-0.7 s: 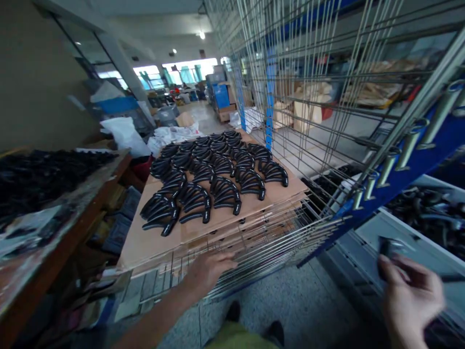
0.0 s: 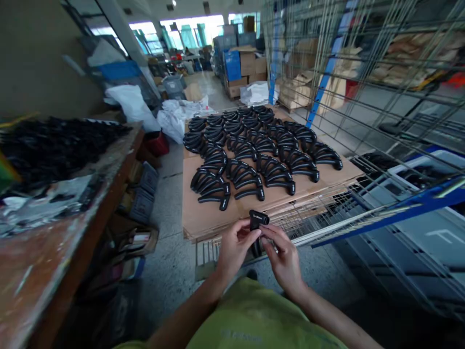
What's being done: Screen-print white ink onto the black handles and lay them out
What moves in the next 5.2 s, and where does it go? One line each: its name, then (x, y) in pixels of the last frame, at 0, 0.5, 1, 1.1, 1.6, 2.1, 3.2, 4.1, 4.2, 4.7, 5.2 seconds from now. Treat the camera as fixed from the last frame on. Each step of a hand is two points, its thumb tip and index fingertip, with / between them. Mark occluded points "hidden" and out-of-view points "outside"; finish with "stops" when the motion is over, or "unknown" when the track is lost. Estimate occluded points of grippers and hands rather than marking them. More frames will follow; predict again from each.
black handle: (256, 224) (235, 221) (197, 226) (189, 227) (186, 222) (197, 215) stops
black handle: (214, 200) (214, 200) (214, 200) (212, 198) (213, 218) (216, 209) (215, 211) (212, 210) stops
left hand: (259, 231)/(255, 223) (238, 226)/(232, 219) (200, 227)/(193, 223) (192, 227)/(185, 223) (187, 220)/(182, 217) (197, 213)/(193, 211) (196, 216)/(196, 216) (201, 223)/(196, 218) stops
right hand: (263, 240)/(257, 230) (257, 237)/(252, 229) (225, 209)/(220, 210) (214, 203)/(215, 205) (217, 219)/(213, 222) (211, 226)/(214, 223) (210, 231)/(213, 214) (214, 234)/(208, 220) stops

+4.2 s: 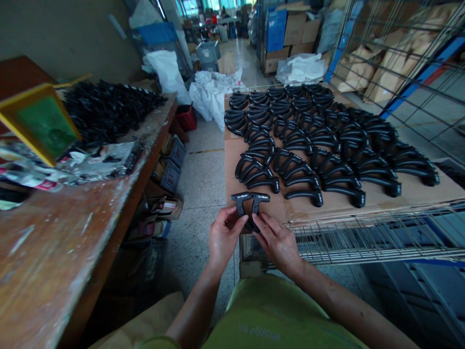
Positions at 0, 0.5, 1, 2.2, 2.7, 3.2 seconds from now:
black handle: (240, 206) (240, 206) (240, 207) (240, 205) (222, 201) (315, 238)
black handle: (256, 206) (255, 207) (256, 206) (259, 207) (260, 199) (279, 208)
left hand: (244, 217)/(237, 210) (244, 218)/(237, 211) (244, 217)/(238, 211) (243, 212)/(236, 205) (225, 210)/(214, 202) (315, 255)/(297, 228)
right hand: (257, 232)/(252, 215) (258, 231)/(251, 215) (259, 231)/(252, 215) (253, 233)/(253, 217) (243, 215)/(249, 197) (318, 284)/(303, 248)

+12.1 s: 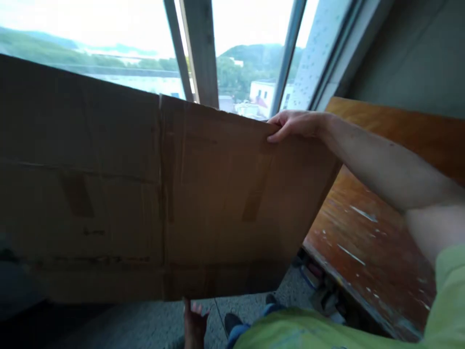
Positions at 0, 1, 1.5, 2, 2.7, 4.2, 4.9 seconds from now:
large taped cardboard sheet: (163, 199) (308, 226) (323, 218) (338, 226) stops
left hand: (189, 291)/(198, 288) (303, 259)/(298, 260) unknown
right hand: (265, 139)/(266, 141) outside/(386, 336) outside/(399, 338) outside outside outside outside

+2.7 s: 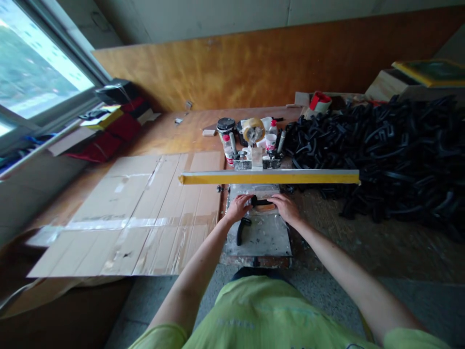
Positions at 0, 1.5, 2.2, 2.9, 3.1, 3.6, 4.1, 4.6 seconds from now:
yellow-edged printing screen: (269, 177) (269, 177) (269, 177) (273, 173) (273, 173) (273, 186) (261, 218) (259, 221)
small wooden squeegee: (257, 158) (257, 158) (257, 158) (257, 158) (257, 158) (257, 158) (257, 158) (251, 183)
left hand: (250, 207)/(254, 197) (241, 203)/(243, 195) (244, 200)/(249, 192) (203, 172)/(208, 171) (205, 171)/(212, 179) (209, 178)/(216, 176) (215, 200)/(223, 203) (230, 221)/(227, 210)
right hand: (276, 203)/(266, 201) (266, 216)/(262, 193) (267, 218)/(261, 194) (253, 208)/(250, 197) (253, 208)/(250, 196) (254, 208)/(250, 196) (288, 183)/(285, 177) (258, 181)/(258, 179)

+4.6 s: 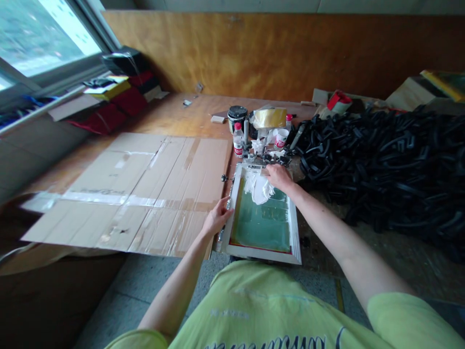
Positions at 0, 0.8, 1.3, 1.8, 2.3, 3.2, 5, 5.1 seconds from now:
yellow-edged printing screen: (263, 215) (262, 215) (275, 194) (290, 169) (294, 170) stops
small wooden squeegee: (266, 174) (264, 200) (274, 149) stops
black handle: hidden hidden hidden (266, 196) (266, 196) (259, 202) (193, 207) (194, 207)
black handle: (244, 222) (244, 222) (244, 222) (244, 222) (246, 216) (260, 218) (186, 206) (186, 205)
left hand: (232, 211)/(230, 200) (232, 209)/(229, 200) (219, 174)/(229, 175) (222, 159)/(228, 160) (251, 202)/(252, 204) (262, 210)/(263, 212) (187, 209)/(184, 212) (188, 207)/(185, 209)
right hand: (266, 176)/(266, 173) (266, 201)/(263, 201) (302, 160)/(301, 155) (275, 199)/(273, 193) (275, 199)/(273, 195) (256, 229)/(259, 222) (311, 202)/(309, 198) (301, 199)/(299, 195)

